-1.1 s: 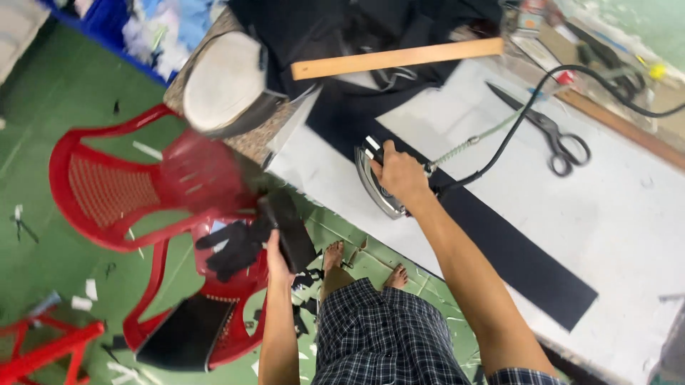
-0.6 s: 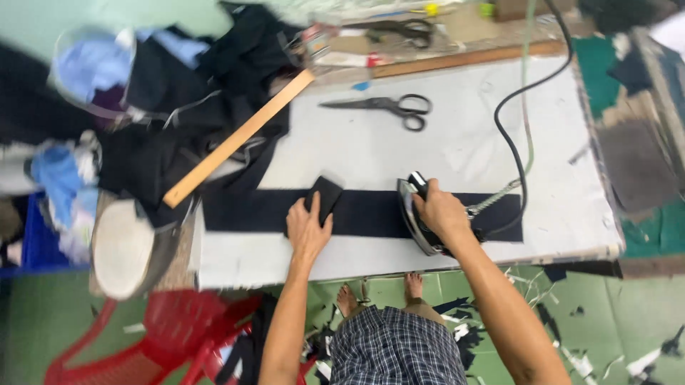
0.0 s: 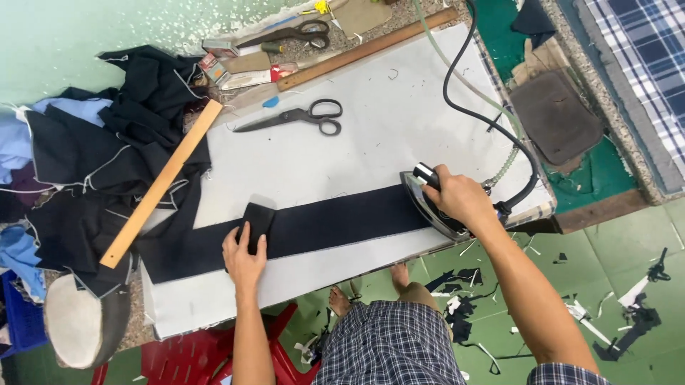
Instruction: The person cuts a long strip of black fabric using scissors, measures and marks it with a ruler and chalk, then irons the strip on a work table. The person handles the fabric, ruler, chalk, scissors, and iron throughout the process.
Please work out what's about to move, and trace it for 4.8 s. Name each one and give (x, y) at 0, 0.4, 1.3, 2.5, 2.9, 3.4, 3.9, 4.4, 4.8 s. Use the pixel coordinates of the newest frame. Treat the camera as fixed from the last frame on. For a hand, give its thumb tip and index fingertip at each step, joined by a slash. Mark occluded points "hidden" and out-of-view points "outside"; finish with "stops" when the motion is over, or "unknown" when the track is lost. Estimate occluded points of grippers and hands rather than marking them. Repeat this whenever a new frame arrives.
steam iron: (441, 203) (442, 204) (440, 205) (297, 249) (222, 268) (220, 263) (368, 217) (495, 173) (582, 143)
black rectangular pressing block: (254, 229) (254, 229) (251, 231) (205, 273) (156, 307) (154, 307) (169, 296) (417, 215) (403, 145)
left hand: (263, 237)/(247, 223) (262, 236)/(245, 223) (261, 237)/(243, 225) (223, 278)/(205, 266) (176, 306)/(155, 302) (175, 307)/(147, 305) (186, 299)/(160, 297) (419, 235)/(421, 210) (415, 159)/(412, 135)
right hand: (426, 191)/(438, 179) (424, 193)/(437, 183) (421, 198)/(434, 182) (267, 262)/(271, 240) (187, 285)/(200, 266) (181, 274)/(201, 260) (339, 198)/(361, 199) (477, 156)/(495, 156) (577, 118)/(591, 112)

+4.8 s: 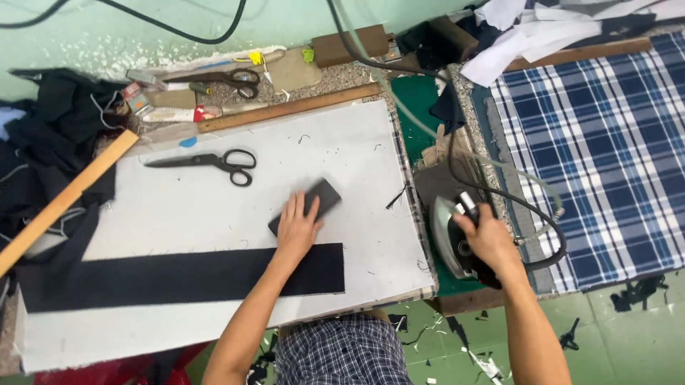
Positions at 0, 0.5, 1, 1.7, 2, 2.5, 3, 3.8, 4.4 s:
steam iron: (462, 237) (460, 209) (467, 204) stops
black rectangular pressing block: (307, 207) (300, 205) (290, 174) (284, 177) stops
long black fabric strip: (182, 277) (182, 277) (182, 277) (180, 274) (136, 281) (149, 277) (249, 258) (273, 249) (171, 234)
left hand: (319, 221)/(318, 199) (443, 306)/(452, 293) (306, 197)/(289, 178) (233, 285)/(213, 267) (205, 293)/(185, 280) (187, 314)/(157, 311) (192, 313)/(159, 304) (232, 253)/(222, 248) outside
right hand: (451, 219)/(471, 212) (456, 180)/(474, 183) (426, 207)/(436, 202) (340, 262)/(349, 260) (183, 288)/(203, 265) (233, 272)/(255, 269) (402, 264)/(418, 268) (439, 249)/(451, 253) (373, 219)/(383, 221)

